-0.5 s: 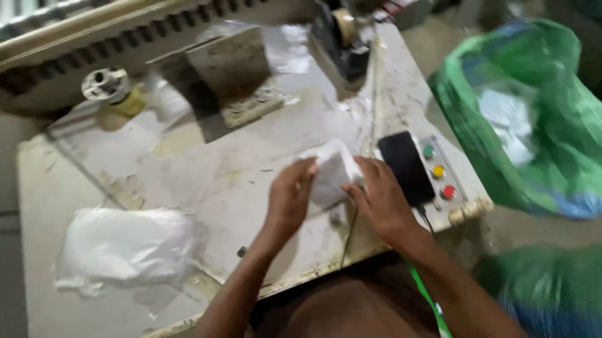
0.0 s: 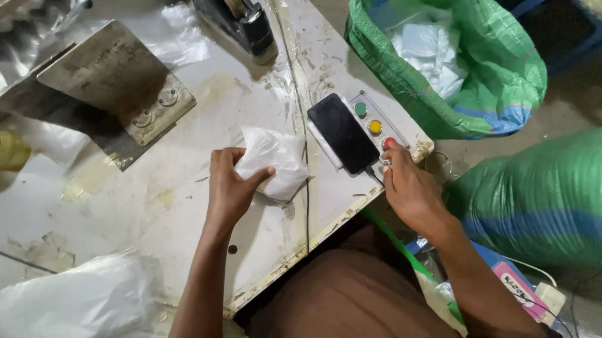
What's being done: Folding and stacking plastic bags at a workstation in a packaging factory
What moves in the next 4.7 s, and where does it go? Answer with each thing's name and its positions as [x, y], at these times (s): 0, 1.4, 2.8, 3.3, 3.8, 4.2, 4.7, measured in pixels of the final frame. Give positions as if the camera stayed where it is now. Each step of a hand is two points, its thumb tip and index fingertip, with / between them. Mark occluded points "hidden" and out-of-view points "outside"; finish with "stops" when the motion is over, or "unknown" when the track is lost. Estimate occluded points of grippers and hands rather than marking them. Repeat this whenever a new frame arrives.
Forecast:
left hand: [277, 173]/[247, 154] [270, 215]/[282, 205] [226, 176]/[257, 171] [159, 206]/[186, 196] [240, 215]/[249, 204] [224, 247]/[231, 235] [234, 235]/[238, 222]
right hand: [387, 169]/[383, 156] [339, 137]/[347, 112] outside [551, 137]/[566, 125] [393, 145]/[409, 120] [334, 144]/[358, 118] [371, 122]/[385, 102]

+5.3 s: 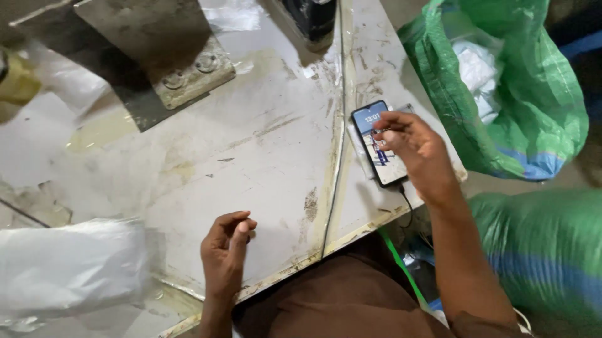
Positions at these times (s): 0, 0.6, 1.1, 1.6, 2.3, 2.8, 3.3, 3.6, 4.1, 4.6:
long bunch of white plastic bags: [232, 15] [232, 15] outside outside [314, 96] [312, 111] [324, 160] [257, 226] [241, 245] [245, 235]
single clear plastic bag: [71, 84] [71, 84] [71, 84] [71, 84] [88, 70] [259, 186] hidden hidden hidden hidden
left hand: [245, 225]/[248, 217] [249, 234]/[251, 228] [244, 234]/[249, 232] [249, 240]/[252, 236] [79, 81]/[77, 71] [251, 201]/[255, 184] [322, 168]/[329, 163] [255, 238]/[257, 246] [211, 263]/[210, 267] [213, 260]/[201, 259]
right hand: [386, 134]/[381, 120] outside outside [280, 18]/[285, 7] [349, 126]/[352, 121] [350, 143]/[352, 136] [377, 240]/[382, 217] [310, 200]/[266, 177] [266, 212]/[274, 204] [282, 194]/[284, 191]

